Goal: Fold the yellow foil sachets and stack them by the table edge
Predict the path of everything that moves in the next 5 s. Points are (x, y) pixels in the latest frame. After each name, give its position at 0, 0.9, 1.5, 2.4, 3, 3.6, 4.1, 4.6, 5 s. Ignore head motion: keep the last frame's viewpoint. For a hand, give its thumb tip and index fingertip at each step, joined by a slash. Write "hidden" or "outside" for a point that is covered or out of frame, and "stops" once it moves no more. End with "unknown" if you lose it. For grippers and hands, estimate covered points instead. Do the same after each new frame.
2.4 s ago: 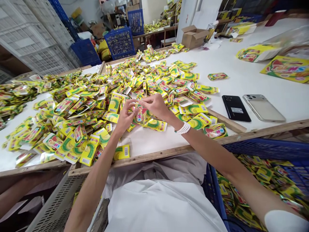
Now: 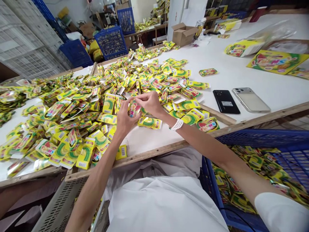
yellow crayon packet: (134, 109) (136, 111) (135, 110) (133, 110) (138, 117) (135, 115) (136, 112) (136, 111) (139, 113)
left hand: (141, 112)/(134, 98) (139, 114)/(134, 99) (137, 115)/(134, 99) (131, 103)/(128, 101) (134, 109)/(130, 110) (130, 106)/(126, 108) (133, 104)/(131, 103) (133, 104)/(130, 103) (138, 107)/(134, 103)

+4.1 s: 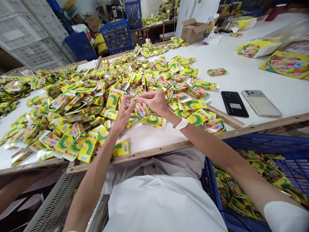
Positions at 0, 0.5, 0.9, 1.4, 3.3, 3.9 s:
yellow crayon packet: (141, 109) (141, 108) (143, 110) (140, 105) (145, 102) hidden
left hand: (138, 100)/(135, 99) (138, 100)/(135, 99) (143, 103)/(138, 99) (142, 110)/(137, 95) (138, 102)/(136, 96) (141, 116)/(141, 104)
right hand: (135, 99)/(137, 97) (137, 98)/(137, 96) (138, 98)/(139, 101) (140, 95)/(140, 99) (145, 99)/(149, 95) (167, 71)/(167, 58)

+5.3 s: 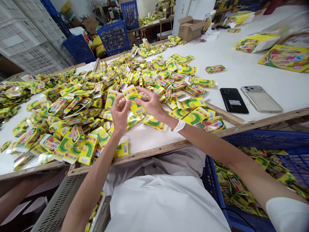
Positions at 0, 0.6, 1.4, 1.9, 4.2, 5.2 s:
yellow crayon packet: (134, 101) (138, 100) (133, 101) (135, 104) (138, 116) (137, 113)
left hand: (131, 100)/(125, 97) (148, 113)/(132, 91) (138, 106)/(123, 90) (138, 110)/(130, 95) unknown
right hand: (131, 100)/(132, 89) (136, 99)/(134, 91) (134, 98)/(133, 89) (136, 101)/(134, 94) (135, 106)/(134, 103) (136, 103)/(137, 103)

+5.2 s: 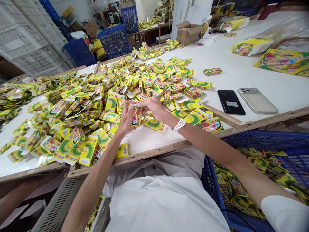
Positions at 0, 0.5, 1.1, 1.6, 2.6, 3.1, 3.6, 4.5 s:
yellow crayon packet: (137, 115) (135, 115) (136, 115) (136, 116) (131, 115) (132, 113) (158, 47) (214, 96)
right hand: (136, 105)/(136, 105) (133, 106)/(131, 104) (134, 105)/(135, 104) (137, 106)/(135, 104) (136, 109)/(132, 108) (134, 105)/(131, 101) (160, 65)/(161, 49) (136, 106)/(131, 102)

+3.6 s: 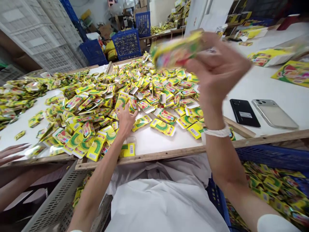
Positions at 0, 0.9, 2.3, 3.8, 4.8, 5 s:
yellow crayon packet: (176, 52) (230, 105) stops
yellow crayon packet: (133, 104) (134, 101) (143, 110) (145, 109) (143, 115) (142, 114)
left hand: (138, 111)/(132, 103) (133, 103)/(128, 104) (140, 102)/(137, 98) (151, 111)/(141, 99) (147, 105)/(143, 105) (145, 104)/(141, 105)
right hand: (181, 69)/(185, 54) (146, 107)/(141, 103) (143, 101)/(142, 98) (145, 98)/(145, 99) (144, 106)/(143, 104) (143, 105)/(140, 104)

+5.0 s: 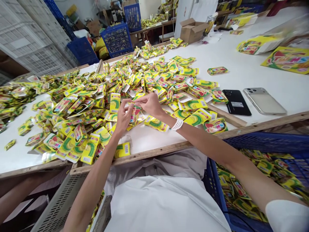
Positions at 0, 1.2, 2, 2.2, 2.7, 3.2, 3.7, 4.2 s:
yellow crayon packet: (135, 113) (133, 113) (132, 114) (133, 115) (144, 60) (242, 130) hidden hidden
yellow crayon packet: hidden hidden hidden hidden (136, 100) (137, 103) (135, 107) (135, 107)
right hand: (134, 103)/(131, 102) (133, 104)/(133, 102) (134, 105)/(133, 109) (134, 107)/(131, 109) (155, 71)/(154, 70) (139, 98)/(136, 96) (140, 111)/(136, 108) (137, 103)/(136, 103)

